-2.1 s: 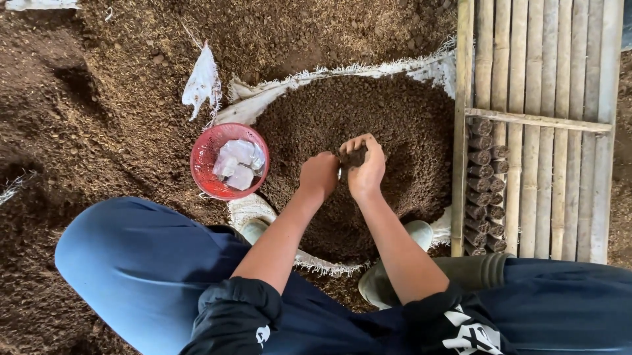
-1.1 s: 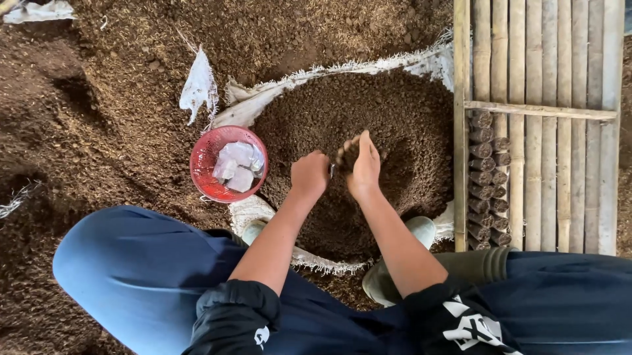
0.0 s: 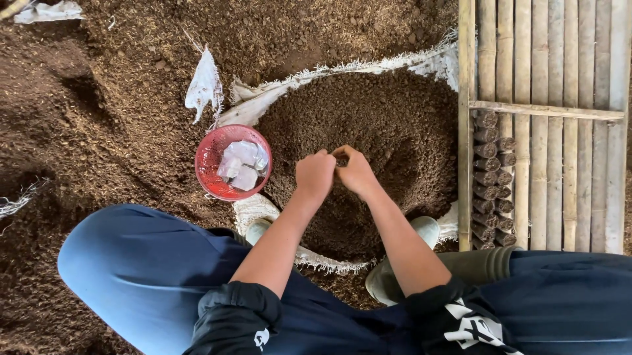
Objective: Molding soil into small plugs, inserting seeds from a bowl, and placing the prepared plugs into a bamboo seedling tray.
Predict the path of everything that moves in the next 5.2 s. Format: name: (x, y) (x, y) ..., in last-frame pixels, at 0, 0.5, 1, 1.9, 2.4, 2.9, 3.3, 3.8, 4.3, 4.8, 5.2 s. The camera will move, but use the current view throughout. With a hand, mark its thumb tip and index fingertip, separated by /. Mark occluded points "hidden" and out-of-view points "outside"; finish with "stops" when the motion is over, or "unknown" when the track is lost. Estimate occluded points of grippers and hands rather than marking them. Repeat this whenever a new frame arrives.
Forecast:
small clear plastic seedling bag with soil: (339, 162) (338, 162) (338, 162) (329, 167) (332, 167) (331, 168) (330, 164) (337, 164) (335, 163) (334, 163) (327, 168)
right hand: (328, 167)/(331, 158) (330, 169)/(333, 160) (325, 169)/(326, 162) (370, 132)/(357, 150) (362, 123)/(355, 139) (360, 125)/(357, 142) (333, 160)/(336, 146) (328, 163)/(329, 158) (329, 166)/(323, 159) (328, 172)/(322, 160) (336, 176)/(343, 159)

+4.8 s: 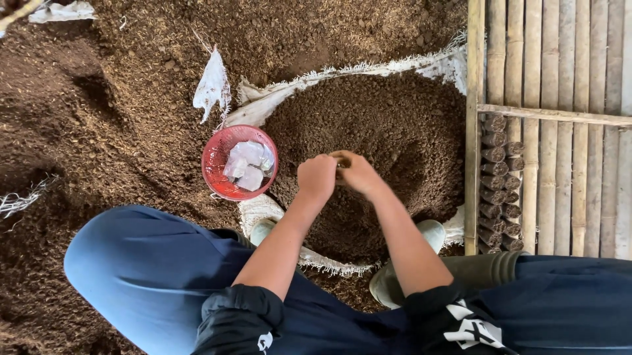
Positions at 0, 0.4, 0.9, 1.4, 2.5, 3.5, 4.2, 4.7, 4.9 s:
small clear plastic seedling bag with soil: (341, 164) (333, 169) (336, 166) (339, 168) (342, 162) (347, 151) stops
left hand: (327, 165)/(327, 177) (324, 166)/(323, 178) (332, 171)/(332, 164) (328, 164)/(326, 173) (327, 159)/(326, 172) (344, 147)/(339, 147) (337, 148)/(338, 154) stops
right hand: (335, 173)/(329, 161) (342, 176)/(350, 160) (372, 146)/(363, 164) (371, 124)/(359, 141) (332, 167)/(333, 156) (347, 150)/(350, 147) (342, 148)/(352, 142) stops

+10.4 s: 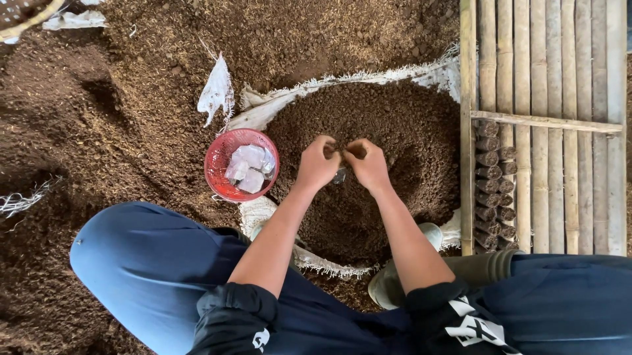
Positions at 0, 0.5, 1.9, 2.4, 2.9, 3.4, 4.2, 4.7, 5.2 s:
small clear plastic seedling bag with soil: (339, 175) (338, 177) (332, 150) (336, 146) (333, 149) (336, 144) (342, 144) (344, 147) (350, 143)
left hand: (335, 153)/(334, 144) (317, 157)/(322, 148) (345, 158)/(339, 147) (343, 153)/(338, 140) (340, 155)/(342, 141) (337, 144)/(336, 134) (334, 145)/(335, 150) (336, 150)/(338, 148) (345, 145)/(345, 148)
right hand: (347, 153)/(348, 147) (339, 184)/(333, 169) (340, 142)/(338, 145) (351, 140)/(349, 139) (346, 144)/(347, 140) (351, 141)/(350, 138) (343, 144)/(344, 136) (344, 152)/(344, 142) (347, 142)/(355, 135)

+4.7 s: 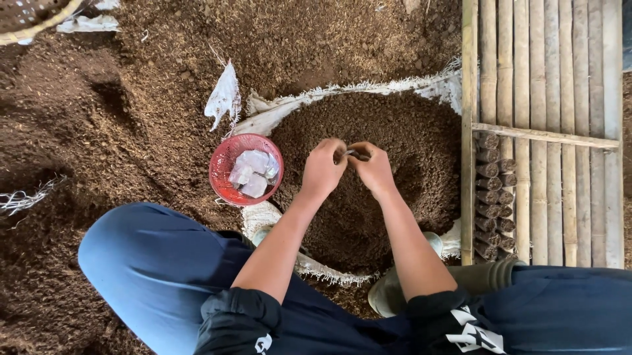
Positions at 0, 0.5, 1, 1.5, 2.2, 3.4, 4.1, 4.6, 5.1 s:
small clear plastic seedling bag with soil: (350, 154) (355, 151) (363, 155) (348, 165) (361, 168) (345, 158) (342, 158) (336, 154) (335, 155)
left hand: (342, 156)/(343, 154) (350, 152)/(351, 154) (352, 157)/(354, 153) (339, 163)/(341, 161) (358, 173)/(353, 167) (341, 158)/(343, 158) (344, 154)/(334, 157) (341, 153)/(332, 145) (344, 157)/(337, 149)
right hand: (350, 158)/(349, 149) (353, 149)/(360, 142) (358, 161)/(361, 145) (346, 173)/(346, 159) (360, 174)/(362, 161) (344, 159)/(343, 152) (354, 154)/(353, 155) stops

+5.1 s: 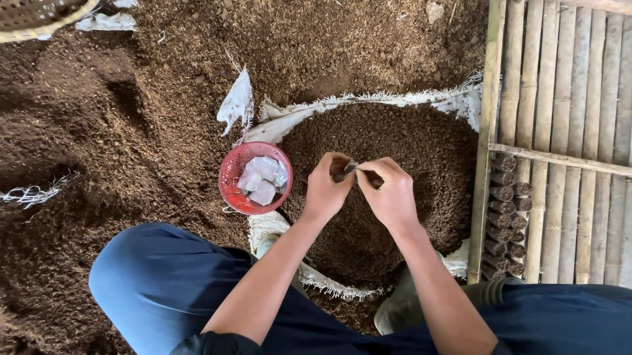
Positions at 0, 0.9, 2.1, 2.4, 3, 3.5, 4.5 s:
small clear plastic seedling bag with soil: (346, 169) (348, 170) (346, 167) (348, 166) (350, 167) (353, 170) (349, 183)
left hand: (355, 172)/(348, 162) (354, 172)/(357, 160) (357, 171)/(349, 159) (356, 170)/(354, 157) (348, 171)/(348, 163) (362, 183)/(353, 155) (350, 189)/(349, 173)
right hand: (362, 171)/(361, 167) (361, 170)/(362, 169) (362, 169)/(361, 169) (365, 168)/(365, 166) (364, 171)/(363, 170) (364, 170)/(363, 172) (376, 186)/(372, 180)

